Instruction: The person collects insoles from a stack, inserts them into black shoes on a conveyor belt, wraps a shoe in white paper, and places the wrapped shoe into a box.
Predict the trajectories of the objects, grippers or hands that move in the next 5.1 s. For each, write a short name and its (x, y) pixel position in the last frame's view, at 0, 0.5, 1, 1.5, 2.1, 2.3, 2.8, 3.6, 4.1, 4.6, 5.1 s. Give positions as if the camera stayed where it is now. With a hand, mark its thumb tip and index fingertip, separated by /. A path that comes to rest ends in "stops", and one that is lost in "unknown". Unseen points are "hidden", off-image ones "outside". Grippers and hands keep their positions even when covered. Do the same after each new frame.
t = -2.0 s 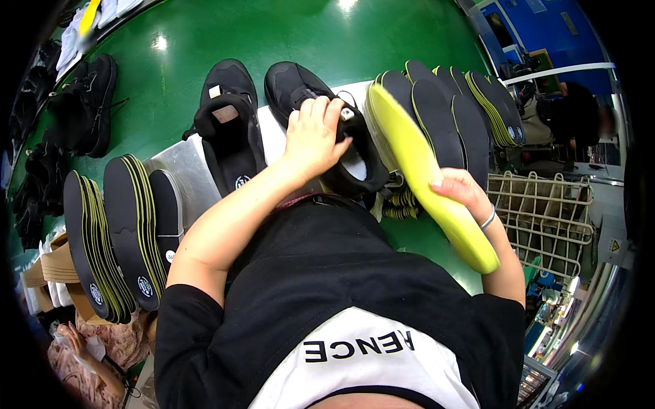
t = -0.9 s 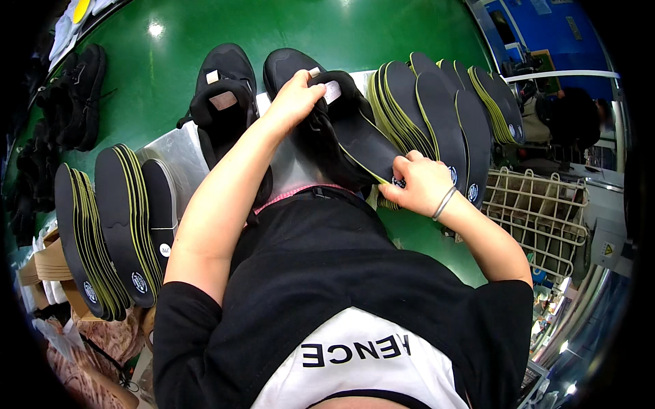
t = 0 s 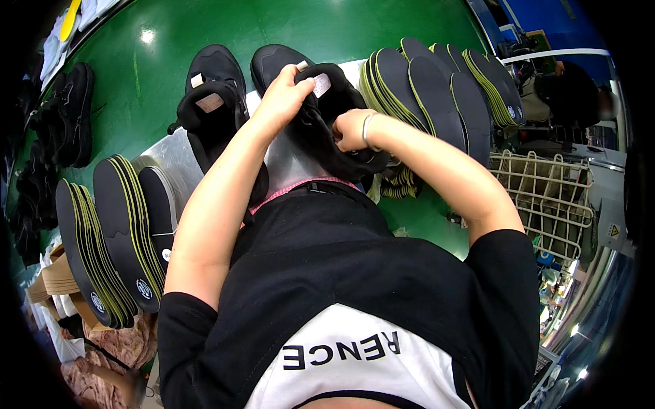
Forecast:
black insole with yellow-green underside: (339, 115) (340, 114) (341, 129) hidden hidden hidden hidden hidden hidden hidden hidden
black sneaker: (315, 112) (315, 114) (316, 115) (310, 114) (308, 116) (309, 117) (313, 109) (318, 70) (320, 17) (250, 10) (250, 10)
black sneaker: (215, 110) (215, 110) (215, 110) (215, 110) (215, 110) (215, 110) (215, 110) (248, 104) (252, 12) (193, 26) (193, 26)
left hand: (312, 80)/(307, 73) (313, 81)/(308, 72) (311, 82)/(308, 75) (311, 80)/(315, 76) (310, 82)/(312, 78) (312, 84)/(314, 80) (299, 110)/(285, 71) (275, 138)/(232, 131) (248, 138)/(243, 135) (259, 143)/(250, 137) (267, 265)/(271, 263)
right hand: (344, 147)/(344, 140) (351, 149)/(352, 146) (365, 178)/(359, 164) (284, 98)/(289, 92) (278, 98)/(281, 92) (297, 123)/(295, 119) (332, 177)/(329, 164) (296, 124)/(292, 106) outside (289, 110)/(277, 98) (286, 139)/(273, 122)

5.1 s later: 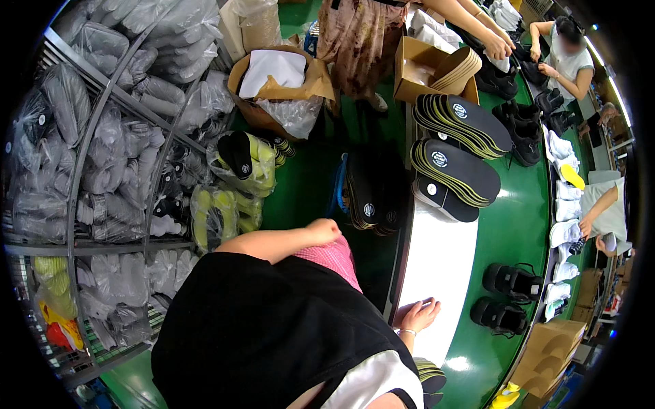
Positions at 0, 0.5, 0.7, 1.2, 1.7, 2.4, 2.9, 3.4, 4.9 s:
white wrapping paper sheet: (272, 72) (272, 72) (272, 72) (275, 76) (276, 77) (280, 69) (282, 61) (271, 62) (393, 173)
left hand: (340, 235)/(335, 236) (273, 143)/(270, 148) (280, 105)/(275, 107) (290, 94)/(287, 94) (291, 96)/(289, 97) (286, 66)/(282, 76) (267, 49)/(264, 53) (295, 94)/(293, 95) (443, 105)/(445, 111)
right hand: (420, 303)/(434, 300) (422, 309)/(430, 310) (407, 307)/(413, 310) (357, 302)/(357, 309) (345, 301)/(344, 307) (330, 295)/(329, 300) (323, 295)/(322, 299) (321, 310)/(320, 311) (409, 242)/(413, 233)

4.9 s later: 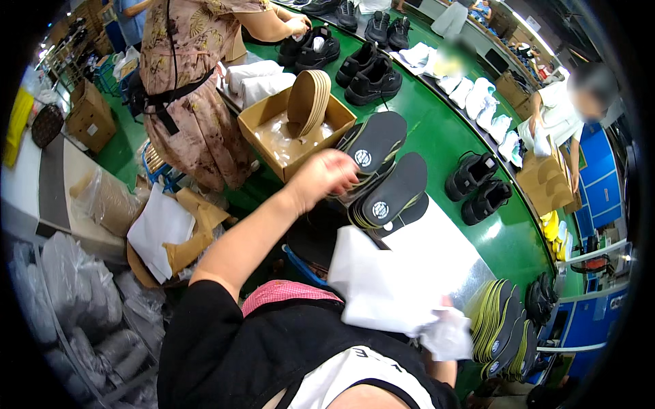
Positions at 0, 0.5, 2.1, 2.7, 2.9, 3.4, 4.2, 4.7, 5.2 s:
white wrapping paper sheet: (394, 291) (373, 78) (351, 44) (465, 243) (497, 262) (487, 283) (452, 291) (461, 308) (463, 305)
brown cardboard shoe form: hidden (328, 87) (257, 94) (429, 197) (465, 249) (476, 300) hidden hidden hidden
left hand: (351, 175)/(353, 175) (333, 103)/(327, 105) (227, 90)/(220, 81) (416, 177)/(419, 155) (465, 213)/(467, 217) (481, 280)/(479, 278) (469, 255)/(474, 249) (497, 267)/(502, 256) (486, 287)/(491, 281)
right hand: (429, 293)/(422, 283) (382, 74)/(395, 66) (350, 10)/(371, 10) (457, 267)/(457, 241) (507, 301)/(500, 286) (501, 296)/(487, 294) (455, 292)/(478, 270) (463, 299)/(485, 287) (476, 314)/(489, 305)

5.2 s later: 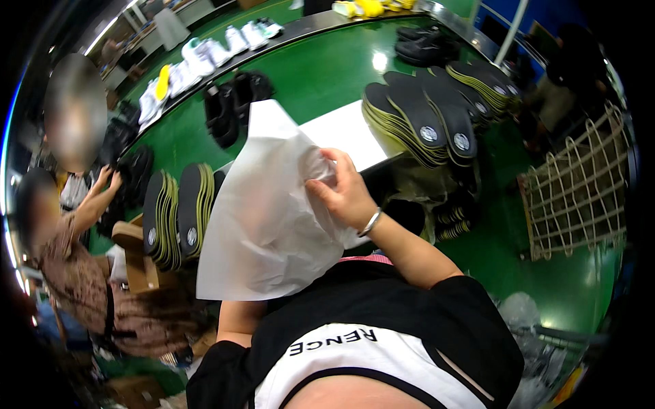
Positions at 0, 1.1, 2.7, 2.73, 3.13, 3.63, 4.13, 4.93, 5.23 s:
white wrapping paper sheet: (274, 210) (270, 189) (297, 151) (298, 186) (267, 181) (248, 173) (227, 170) (251, 162) (261, 166)
left hand: (255, 179)/(259, 166) (239, 207)/(255, 178) (232, 205)/(246, 199) (236, 204)/(253, 195) (224, 205)/(256, 191) (211, 206)/(232, 184) (198, 213)/(222, 185) (219, 209)/(249, 183) (229, 215)/(259, 192)
right hand: (313, 185)/(320, 156) (277, 208)/(287, 153) (291, 201)/(288, 189) (284, 230)/(282, 217) (288, 232)/(266, 207) (296, 146)/(270, 161) (292, 204)/(281, 191) (289, 196)/(268, 188) (286, 203)/(271, 188)

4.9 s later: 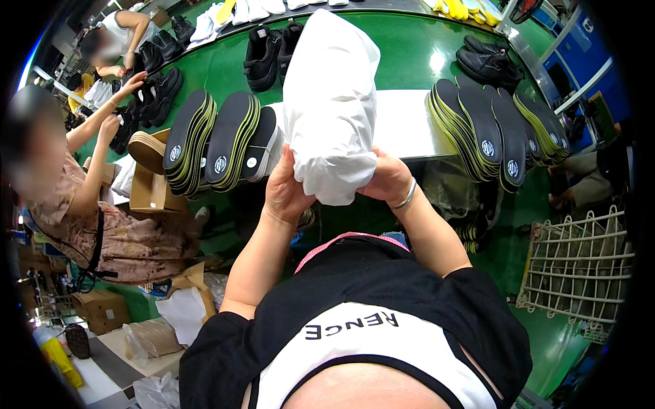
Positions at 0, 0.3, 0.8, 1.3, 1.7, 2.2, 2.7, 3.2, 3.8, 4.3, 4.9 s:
white wrapping paper sheet: (331, 107) (338, 115) (294, 109) (281, 97) (309, 104) (294, 96) (307, 106) (296, 106) (335, 101) (348, 95) (354, 87)
left hand: (277, 145)/(318, 129) (285, 155)/(325, 141) (249, 155)/(279, 128) (252, 149)/(253, 122) (258, 158)/(270, 128) (276, 162)/(287, 131) (281, 174)/(307, 140) (260, 150)/(279, 130) (276, 138)/(304, 129) (314, 163)/(315, 155) (308, 149)/(313, 149)
right hand: (360, 158)/(336, 141) (352, 163)/(338, 141) (370, 155)/(361, 146) (408, 130)/(391, 122) (370, 122)/(350, 115) (350, 123)/(327, 123) (345, 152)/(318, 156) (361, 143)/(347, 148) (373, 92)/(346, 90) (387, 91)/(360, 87) (389, 89)/(370, 81)

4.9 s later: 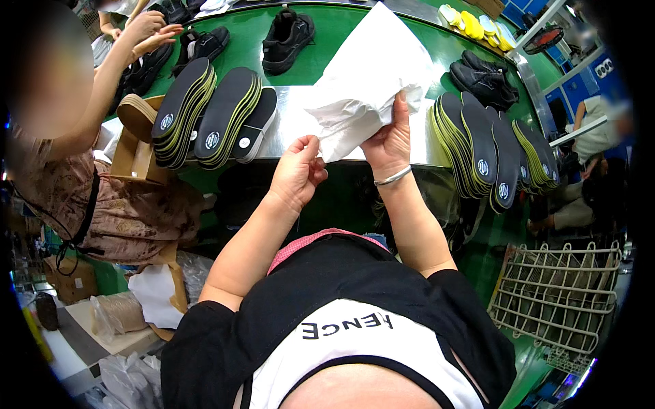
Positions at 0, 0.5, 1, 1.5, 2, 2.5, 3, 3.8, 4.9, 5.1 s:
white wrapping paper sheet: (368, 84) (332, 74) (331, 88) (337, 82) (285, 130) (275, 147) (264, 166) (308, 162) (247, 107) (251, 99)
left hand: (309, 138)/(313, 139) (288, 126)/(316, 112) (279, 132)/(301, 115) (274, 140)/(259, 123) (246, 158)/(269, 148) (235, 166)/(255, 160) (240, 162)/(258, 171) (277, 160)/(282, 156) (210, 120)/(234, 111) (213, 121)/(236, 109)
right hand: (405, 93)/(385, 81) (343, 126)/(351, 98) (366, 106)/(334, 99) (353, 120)/(355, 98) (318, 148)/(295, 136) (318, 100)/(315, 100) (263, 143)/(259, 115) (354, 105)/(350, 105) (316, 78)/(295, 100) (295, 80)/(264, 86)

